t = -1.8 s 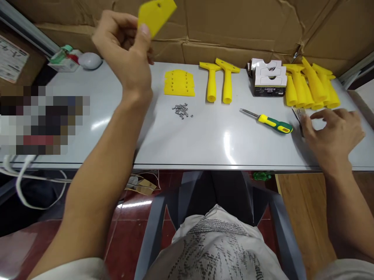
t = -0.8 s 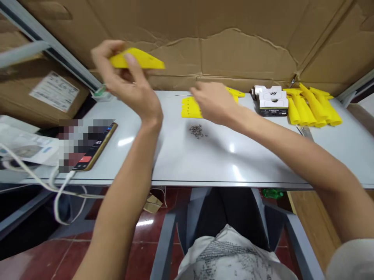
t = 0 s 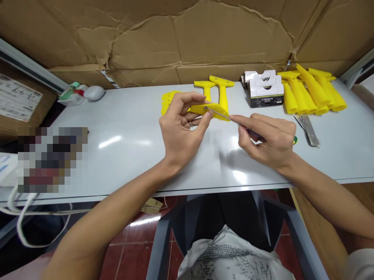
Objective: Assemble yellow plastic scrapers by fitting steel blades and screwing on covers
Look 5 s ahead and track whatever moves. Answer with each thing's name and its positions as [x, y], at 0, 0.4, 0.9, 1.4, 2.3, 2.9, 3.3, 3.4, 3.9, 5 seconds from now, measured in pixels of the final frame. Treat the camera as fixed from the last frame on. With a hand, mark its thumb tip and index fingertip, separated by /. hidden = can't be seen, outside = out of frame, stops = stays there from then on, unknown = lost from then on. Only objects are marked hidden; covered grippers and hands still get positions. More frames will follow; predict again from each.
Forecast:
yellow plastic cover plate: [209, 110] [212, 110] [216, 113] [178, 136] [229, 124] [246, 91] [175, 110] [171, 109] [171, 113] [179, 112]
small screwdriver with grey and red handle: [237, 123] [239, 122] [240, 117] [247, 109] [214, 93] [199, 85] [152, 96] [144, 98] hidden hidden
left hand: [217, 112]/[205, 102] [219, 113]/[204, 102] [222, 112]/[210, 105] [189, 130]/[181, 125] [255, 115]/[234, 120] [185, 89]/[182, 85] unknown
right hand: [236, 129]/[224, 122] [236, 128]/[225, 125] [237, 116]/[236, 122] [244, 108]/[243, 114] [238, 120]/[237, 135] [247, 101]/[248, 113] [184, 110]/[178, 106] [178, 112]/[172, 107] [184, 113]/[173, 108] [184, 130]/[183, 125]

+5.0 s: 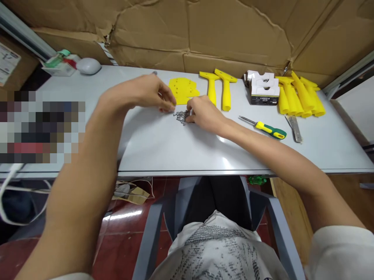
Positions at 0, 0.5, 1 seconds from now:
left hand: [177, 108]/[172, 102] [185, 103]/[180, 96] [193, 100]/[187, 95]
right hand: [187, 117]/[186, 113] [214, 100]/[215, 103] [223, 96]/[221, 91]

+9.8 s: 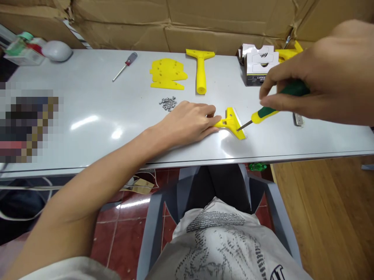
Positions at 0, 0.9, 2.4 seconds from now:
yellow plastic cover plate: [236, 124] [236, 123] [228, 113]
green and yellow screwdriver: [271, 109] [297, 88] [271, 110]
yellow T-shaped scraper handle: [220, 124] [220, 122] [208, 105]
left hand: [218, 126]/[213, 123] [214, 125]/[215, 121] [203, 106]/[203, 102]
right hand: [262, 110]/[264, 91] [285, 94]/[294, 89] [223, 93]/[229, 92]

